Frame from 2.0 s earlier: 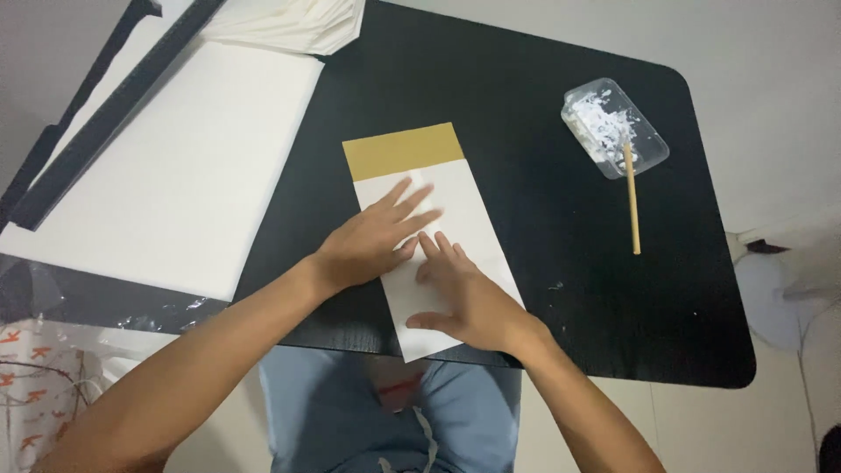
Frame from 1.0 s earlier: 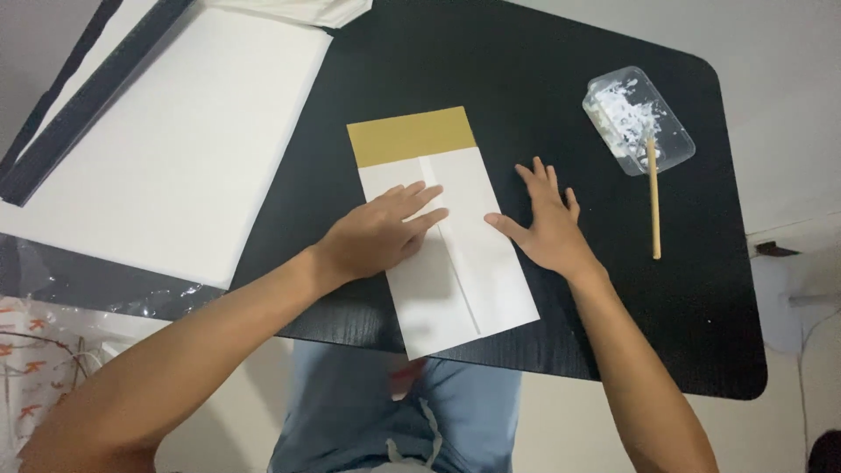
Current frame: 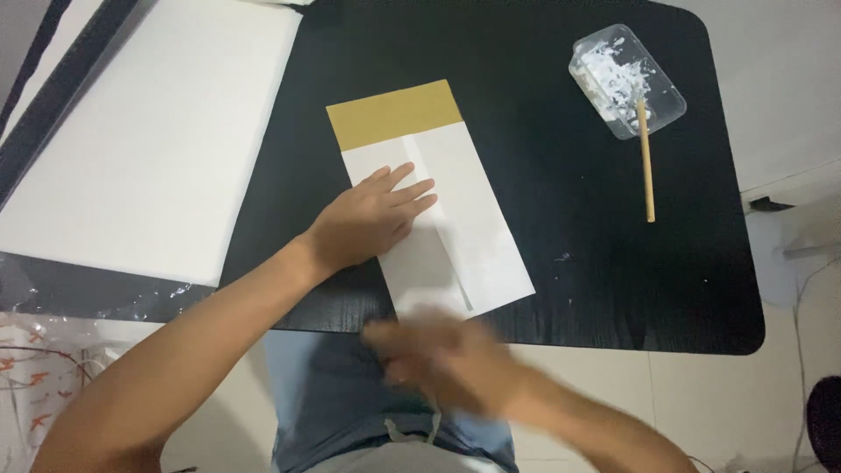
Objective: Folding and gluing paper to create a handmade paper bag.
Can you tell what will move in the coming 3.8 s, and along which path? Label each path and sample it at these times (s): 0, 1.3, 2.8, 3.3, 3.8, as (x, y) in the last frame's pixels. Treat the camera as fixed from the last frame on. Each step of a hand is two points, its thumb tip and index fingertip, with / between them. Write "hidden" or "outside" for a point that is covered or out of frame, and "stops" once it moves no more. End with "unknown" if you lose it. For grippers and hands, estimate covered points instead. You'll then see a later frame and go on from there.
mustard yellow cardboard template: (396, 116) (381, 116) (398, 141) (396, 150) (396, 150)
wooden glue brush: (645, 155) (645, 155) (756, 71) (703, 106) (707, 266)
left hand: (408, 210)/(431, 198) (397, 214)/(432, 190) (467, 155)/(470, 163) (462, 161)/(478, 157) (472, 172)/(478, 158)
right hand: (417, 361)/(380, 320) (468, 352)/(482, 298) (788, 87)/(770, 95) (720, 108)/(712, 111) (710, 268)/(705, 264)

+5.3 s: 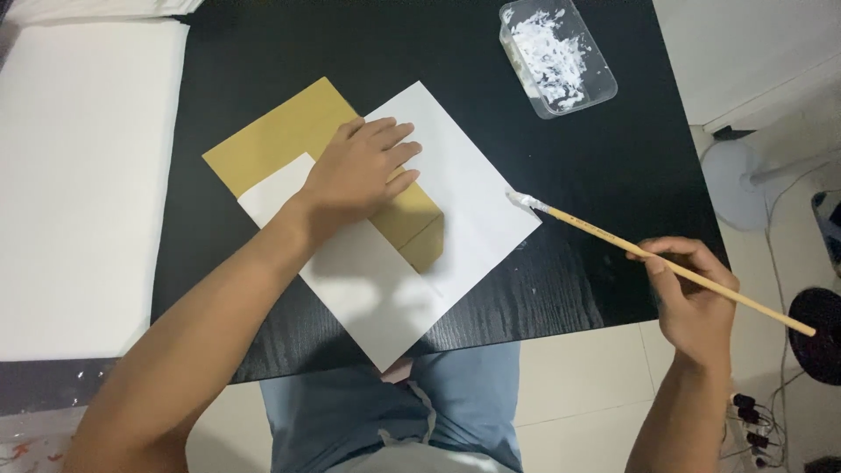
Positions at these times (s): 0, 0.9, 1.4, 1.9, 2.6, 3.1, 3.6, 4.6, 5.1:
wooden glue brush: (662, 263) (540, 142) (531, 146) (564, 183) (636, 245) (671, 285) (675, 299) (571, 143) (530, 134)
left hand: (412, 170)/(417, 151) (421, 163)/(420, 147) (424, 164)/(419, 144) (424, 163)/(418, 144) (419, 163)/(419, 144) (419, 163)/(417, 148) (420, 163)/(417, 147) (425, 157)/(416, 134) (420, 151)/(416, 129)
right hand: (648, 257)/(643, 247) (525, 134)/(522, 127) (518, 138)/(515, 131) (551, 176)/(547, 166) (620, 235)/(617, 228) (666, 277)/(657, 273) (665, 292)/(661, 285) (553, 132)/(549, 124) (512, 124)/(506, 117)

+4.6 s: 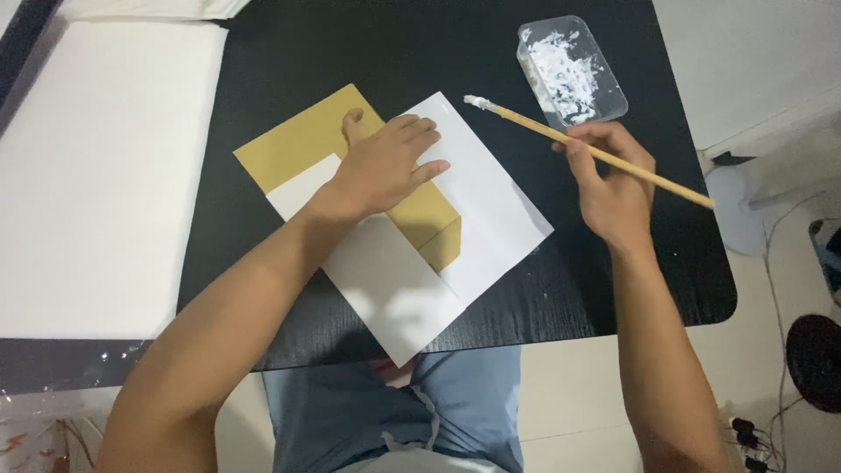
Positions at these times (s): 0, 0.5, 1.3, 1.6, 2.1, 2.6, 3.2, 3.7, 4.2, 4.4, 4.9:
wooden glue brush: (589, 150) (552, 141) (543, 142) (542, 144) (541, 139) (542, 145) (543, 146) (541, 158) (549, 145) (559, 150) (567, 138)
right hand: (569, 141)/(565, 133) (530, 132)/(525, 126) (520, 127)/(516, 125) (520, 131)/(516, 127) (516, 128)/(514, 123) (519, 131)/(517, 128) (518, 134)/(517, 129) (519, 143)/(513, 142) (520, 134)/(519, 130) (527, 136)/(523, 138) (542, 122)/(533, 117)

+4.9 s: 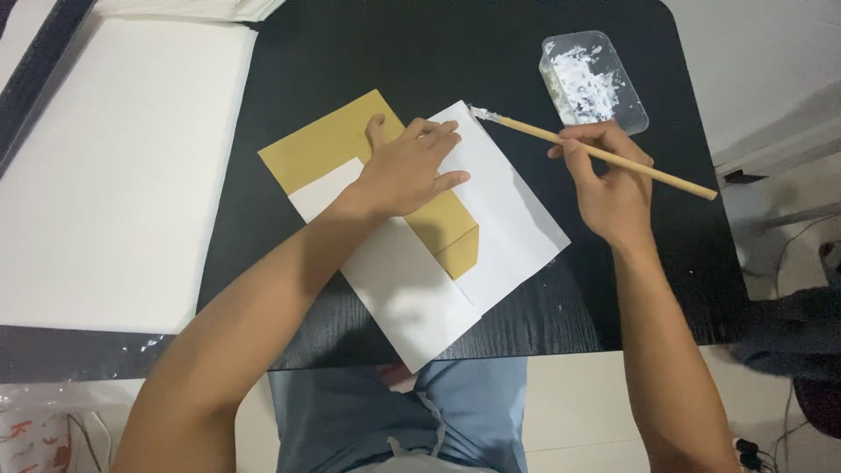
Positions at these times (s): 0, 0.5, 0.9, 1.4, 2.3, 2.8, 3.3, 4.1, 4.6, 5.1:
wooden glue brush: (593, 152) (598, 167) (618, 178) (590, 173) (585, 169) (609, 193) (617, 180) (626, 200) (658, 185) (638, 203)
right hand: (568, 136)/(559, 131) (570, 148)/(560, 149) (588, 158)/(578, 156) (561, 158)/(556, 152) (555, 152)/(549, 146) (574, 176)/(568, 173) (580, 166)/(574, 161) (588, 182)/(579, 180) (634, 168)/(623, 171) (614, 184)/(603, 190)

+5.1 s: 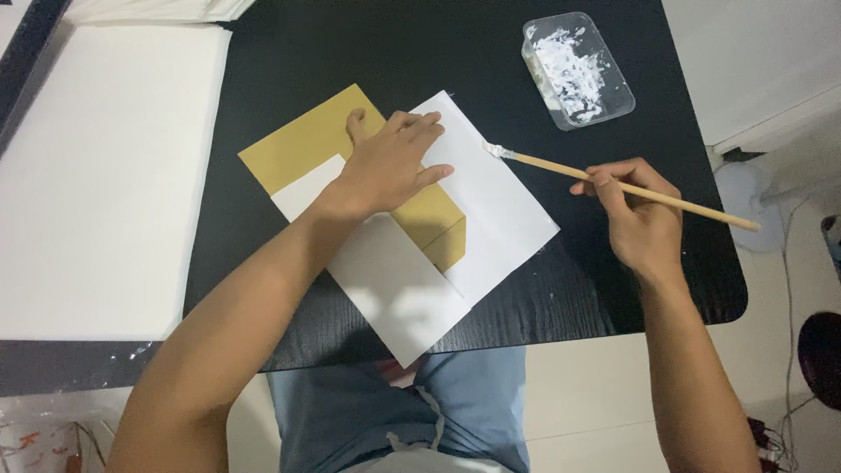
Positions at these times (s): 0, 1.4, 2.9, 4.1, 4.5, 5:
wooden glue brush: (623, 187) (630, 221) (655, 189) (605, 234) (601, 240) (663, 243)
right hand: (597, 168)/(588, 175) (600, 208)/(591, 200) (611, 179)/(605, 178) (587, 224)/(586, 210) (585, 231)/(583, 219) (647, 237)/(637, 228)

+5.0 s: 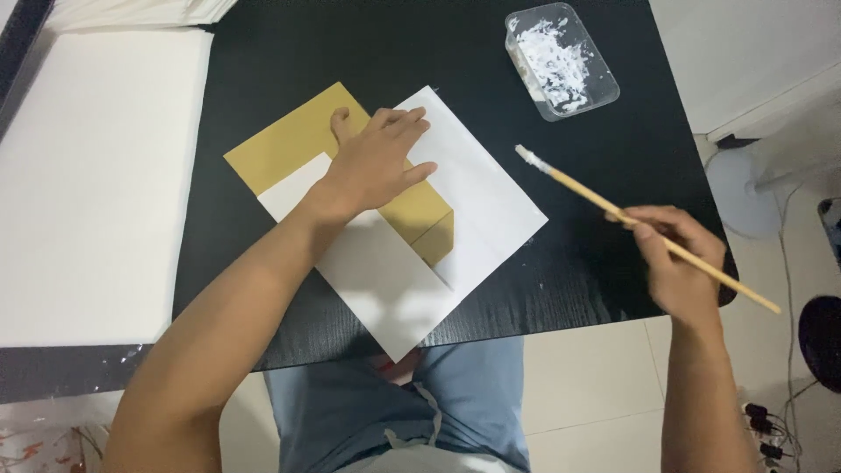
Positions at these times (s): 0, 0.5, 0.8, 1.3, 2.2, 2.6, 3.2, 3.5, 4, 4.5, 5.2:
wooden glue brush: (648, 229) (607, 200) (644, 209) (657, 210) (654, 219) (634, 242) (637, 241) (637, 256) (692, 255) (653, 247) (686, 275)
right hand: (633, 224)/(623, 215) (583, 190)/(573, 185) (610, 195)/(602, 195) (616, 195)/(607, 201) (619, 210)/(618, 200) (611, 233)/(611, 227) (617, 234)/(618, 226) (609, 246)/(607, 241) (660, 250)/(659, 241) (620, 236)/(618, 226) (639, 263)/(634, 257)

